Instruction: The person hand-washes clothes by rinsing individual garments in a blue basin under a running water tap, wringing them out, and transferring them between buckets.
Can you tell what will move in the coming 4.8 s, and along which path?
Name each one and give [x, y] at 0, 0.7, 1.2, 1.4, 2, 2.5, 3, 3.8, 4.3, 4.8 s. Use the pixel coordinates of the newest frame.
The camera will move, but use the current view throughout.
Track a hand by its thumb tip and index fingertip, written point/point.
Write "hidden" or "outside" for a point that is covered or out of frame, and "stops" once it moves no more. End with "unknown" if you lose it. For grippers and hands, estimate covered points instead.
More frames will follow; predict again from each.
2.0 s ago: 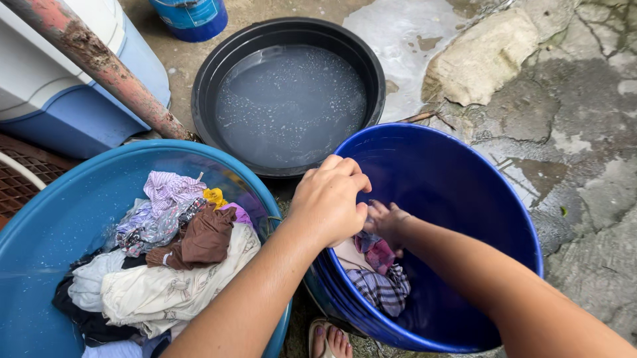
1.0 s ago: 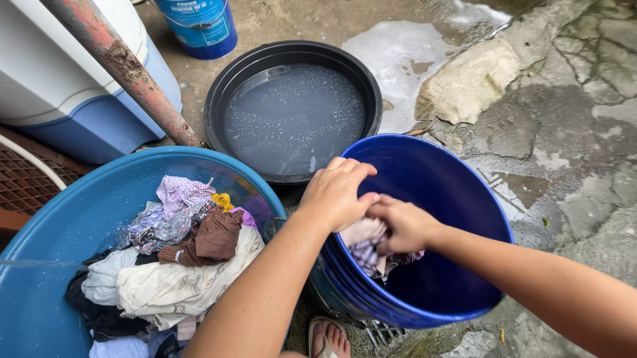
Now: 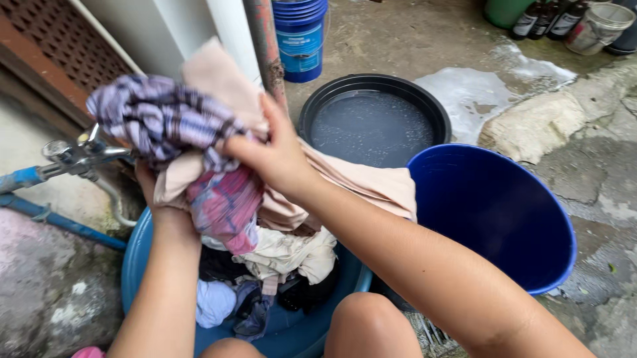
dark blue plastic bucket: [486, 219] [486, 219] [486, 219] [486, 219] [473, 248] [486, 275] [487, 278] [459, 238] stops
purple plaid garment: [164, 117] [235, 189] stops
beige garment: [309, 179] [319, 225] [295, 208] [248, 217] [239, 227] stops
pink and blue patterned garment: [225, 207] [260, 304] stops
black satin garment: hidden hidden hidden hidden [435, 265] [411, 280] [406, 289] [451, 127] [235, 262] [219, 276]
left hand: [150, 144]/[196, 124] [338, 212]/[332, 190] [274, 192]/[274, 182] [217, 187]/[177, 180] [396, 191]/[408, 157] [399, 213]/[415, 182] [393, 210]/[411, 182] [381, 158]/[393, 160] [202, 204]/[207, 201] [148, 202]/[162, 185]
right hand: [237, 133]/[248, 87] [411, 193]/[401, 204] [345, 177]/[341, 147] [418, 175]/[432, 153] [380, 258]/[374, 232] [418, 305]/[425, 248] [409, 295]/[406, 279] [490, 129]/[494, 120] [245, 215]/[244, 207] [196, 183]/[178, 186]

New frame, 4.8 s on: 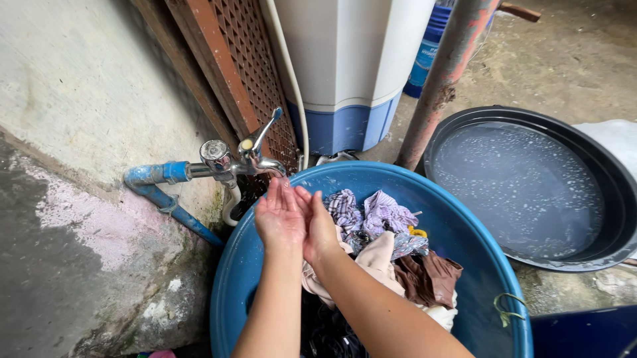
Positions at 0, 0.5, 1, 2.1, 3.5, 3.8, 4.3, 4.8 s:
dark blue plastic bucket: [587, 336] [587, 336] [587, 336] outside outside outside outside [587, 328]
left hand: [258, 199]/[276, 183] [268, 193]/[279, 179] outside outside unknown
right hand: [316, 195]/[294, 190] [329, 193]/[305, 194] outside outside outside outside outside outside

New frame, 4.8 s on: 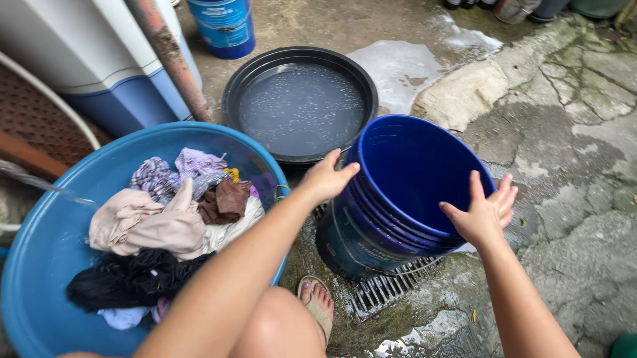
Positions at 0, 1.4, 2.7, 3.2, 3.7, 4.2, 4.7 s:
purple plaid garment: [153, 177] [153, 177] [153, 177] [153, 177] [154, 198] [136, 258] [109, 212]
beige garment: [149, 224] [171, 234] [171, 273] [164, 258] stops
black satin garment: [134, 278] [134, 278] [99, 264] [89, 273] [73, 259] stops
left hand: [357, 166]/[332, 148] [121, 205]/[121, 199] [182, 299]/[177, 304] [146, 258]/[142, 253] [177, 308]/[185, 301] [150, 290]/[151, 291] [84, 177]/[90, 175]
right hand: [444, 209]/[485, 171] [159, 262]/[152, 223] [196, 260]/[202, 262] [182, 276]/[198, 273] [160, 221]/[175, 190] [186, 267]/[168, 265] [121, 185]/[124, 183]

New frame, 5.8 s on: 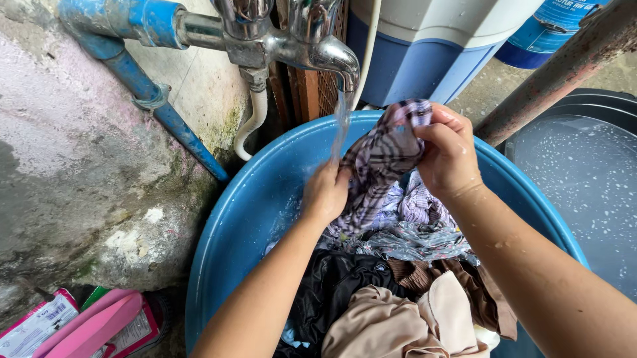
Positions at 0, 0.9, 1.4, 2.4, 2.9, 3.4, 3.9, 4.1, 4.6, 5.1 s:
purple plaid garment: [380, 159] [367, 175] [338, 229] [359, 210] [388, 200] [357, 189] [343, 212] [349, 210] [337, 220] [352, 222]
left hand: [349, 172]/[342, 161] [347, 149]/[338, 129] [326, 277]/[329, 271] [358, 226]/[356, 202] [353, 179]/[364, 188] [282, 153]/[278, 142] [321, 199]/[325, 184] [328, 225]/[331, 202] [315, 232]/[325, 205] [241, 210]/[262, 200]
right hand: [420, 131]/[403, 110] [433, 184]/[432, 142] [359, 254]/[357, 235] [359, 232]/[368, 205] [404, 184]/[398, 154] [424, 181]/[421, 165] [358, 216]/[353, 208] [350, 242]/[346, 215] [359, 235]/[351, 232] [450, 231]/[432, 223]

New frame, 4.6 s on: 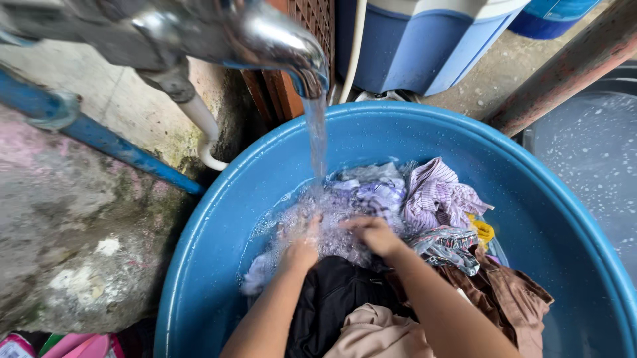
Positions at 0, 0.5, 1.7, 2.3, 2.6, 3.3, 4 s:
purple plaid garment: [333, 227] [344, 239] [333, 231] [329, 238] [331, 228] [411, 221] [615, 128]
left hand: [309, 240]/[319, 209] [209, 234]/[235, 218] [321, 230]/[314, 221] [318, 239]/[314, 229] [317, 220]/[316, 214] [539, 125]/[407, 156] [471, 252]/[420, 135]
right hand: [359, 240]/[350, 237] [464, 243]/[441, 233] [331, 264]/[344, 211] [336, 272]/[341, 239] [332, 271]/[351, 221] [388, 220]/[366, 204] outside

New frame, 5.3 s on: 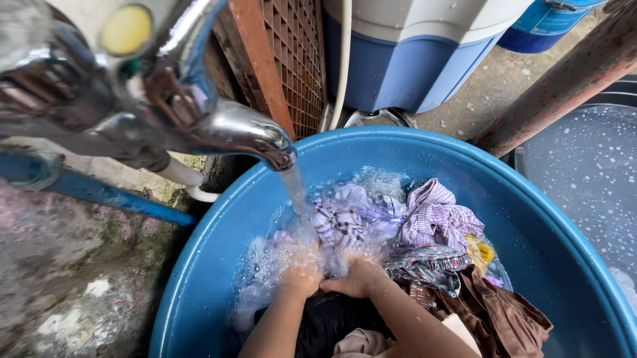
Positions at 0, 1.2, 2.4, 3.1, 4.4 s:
purple plaid garment: [336, 231] [323, 237] [467, 259] outside outside
left hand: [316, 265]/[314, 246] [317, 249]/[304, 220] outside outside/[444, 351] outside
right hand: [323, 289]/[346, 263] [326, 287]/[344, 205] [348, 323]/[371, 250] outside unknown

